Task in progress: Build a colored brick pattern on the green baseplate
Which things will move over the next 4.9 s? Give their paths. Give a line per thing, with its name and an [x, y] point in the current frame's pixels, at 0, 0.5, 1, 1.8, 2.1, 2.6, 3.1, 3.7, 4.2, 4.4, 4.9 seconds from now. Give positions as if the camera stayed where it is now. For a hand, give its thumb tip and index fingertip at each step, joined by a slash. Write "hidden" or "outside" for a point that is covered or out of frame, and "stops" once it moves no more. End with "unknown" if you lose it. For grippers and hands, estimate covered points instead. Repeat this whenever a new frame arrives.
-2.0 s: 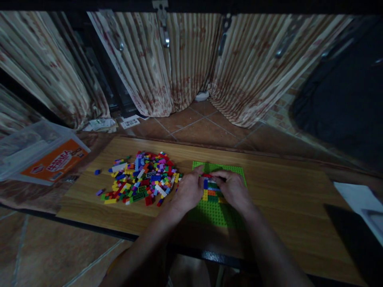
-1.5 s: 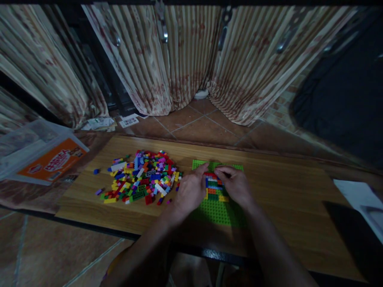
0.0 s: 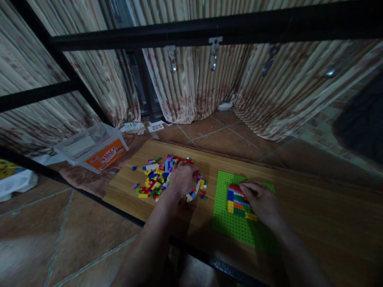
small red brick: hidden [215, 177] [219, 179] [223, 179] [227, 180] [230, 182] hidden hidden [214, 195] [209, 194] [214, 184]
small green brick: hidden hidden hidden hidden hidden [226, 183] [216, 181] [208, 189] stops
left hand: [193, 177]/[199, 172] [216, 180]/[220, 171] [221, 182]/[224, 174] [224, 185]/[227, 175] [227, 186]/[232, 175] [232, 188]/[235, 183] [219, 185]/[224, 183] [202, 187]/[211, 190] [187, 169]/[196, 166] [193, 169]/[202, 165] [196, 168]/[201, 168]
right hand: [241, 186]/[238, 188] [245, 180]/[239, 178] [232, 187]/[226, 182] [228, 184]/[226, 176] [227, 185]/[225, 179] [232, 185]/[230, 181] [222, 186]/[220, 185] [212, 197]/[209, 191] [215, 197]/[211, 194] [213, 196]/[208, 194] [244, 182]/[239, 180]

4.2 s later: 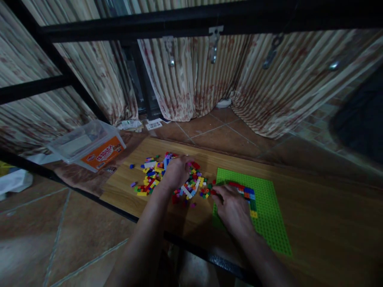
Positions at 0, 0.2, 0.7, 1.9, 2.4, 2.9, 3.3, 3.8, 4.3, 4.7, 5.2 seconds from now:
small red brick: [213, 192] [209, 191] [214, 180] stops
left hand: [186, 166]/[196, 163] [193, 167]/[201, 163] [196, 165]/[200, 166] [224, 186]/[228, 179] [226, 187]/[228, 176] [227, 188]/[232, 181] [227, 187]/[229, 179] [228, 190]/[231, 178] [241, 204]/[232, 184] [243, 205]/[232, 185] [217, 187]/[221, 178]
right hand: [215, 194]/[211, 191] [213, 194]/[207, 191] [244, 179]/[239, 177] [233, 192]/[232, 186] [234, 187]/[234, 182] [231, 186]/[232, 183] [231, 185]/[232, 184] [248, 177]/[241, 180] [244, 180]/[239, 184] [242, 183]/[238, 187] [243, 182]/[242, 184]

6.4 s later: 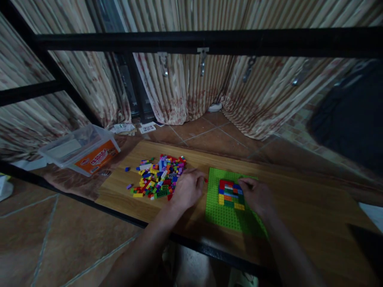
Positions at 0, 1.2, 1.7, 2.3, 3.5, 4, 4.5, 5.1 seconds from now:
left hand: [201, 178]/[207, 178] [234, 206]/[233, 186] [234, 205]/[231, 184] [229, 204]/[230, 185] [248, 228]/[240, 194] [226, 200]/[235, 196] [162, 163]/[165, 158] [164, 163]/[165, 157]
right hand: [241, 181]/[237, 183] [246, 188]/[237, 184] [243, 188]/[238, 184] [246, 188]/[237, 183] [243, 190]/[239, 185] [235, 179]/[231, 177] [178, 186]/[178, 176] [183, 184]/[183, 179]

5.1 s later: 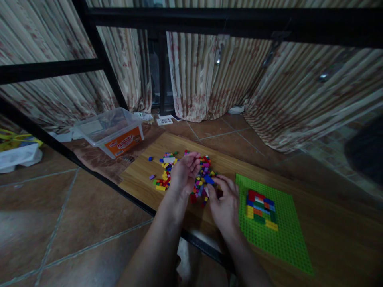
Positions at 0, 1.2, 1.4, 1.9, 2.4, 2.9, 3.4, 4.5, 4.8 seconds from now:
dark blue brick: [209, 180] [274, 201] [275, 201] [272, 203] [271, 203] [262, 198] stops
left hand: [195, 160]/[196, 153] [252, 192]/[253, 189] [249, 193]/[251, 187] [255, 200]/[258, 198] [254, 202]/[259, 196] [251, 201]/[255, 190] [254, 207]/[258, 195] [254, 207]/[255, 195] [253, 202]/[256, 189]
right hand: [212, 185]/[211, 180] [280, 206]/[276, 203] [280, 207]/[274, 202] [277, 208]/[273, 206] [273, 208]/[271, 208] [267, 202]/[262, 199] [269, 201]/[264, 193] [262, 196]/[261, 196] [277, 194]/[270, 195]

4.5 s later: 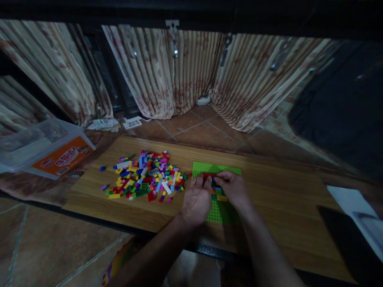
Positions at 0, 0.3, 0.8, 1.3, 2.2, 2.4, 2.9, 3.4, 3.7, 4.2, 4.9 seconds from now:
left hand: [207, 189]/[209, 178] [205, 185]/[208, 173] [202, 183]/[205, 170] [203, 183]/[206, 172] [207, 192]/[208, 176] [206, 193]/[208, 176] [207, 190]/[208, 174] [204, 183]/[205, 166] [204, 181]/[206, 169] stops
right hand: [215, 177]/[215, 177] [224, 172]/[222, 174] [224, 173]/[221, 173] [217, 175]/[215, 175] [217, 184]/[215, 180] [218, 183]/[215, 180] [219, 180]/[217, 176] [211, 181]/[210, 172] [210, 180]/[206, 175] stops

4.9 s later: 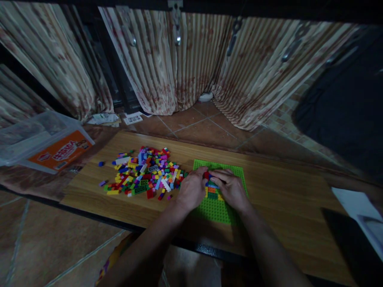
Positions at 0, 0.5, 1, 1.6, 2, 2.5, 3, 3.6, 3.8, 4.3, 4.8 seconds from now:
dark blue brick: [211, 178] [212, 176] [214, 176] [229, 170] [219, 177] [216, 177] [225, 176] [211, 185] [212, 181] [212, 179] [212, 182]
right hand: [211, 178]/[206, 173] [214, 176]/[208, 173] [214, 180]/[210, 173] [232, 173]/[226, 169] [225, 175]/[213, 172] [223, 179]/[212, 176] [224, 177]/[223, 168] [210, 186]/[206, 177] [213, 186]/[213, 177] [213, 183]/[213, 180] [213, 182]/[212, 180]

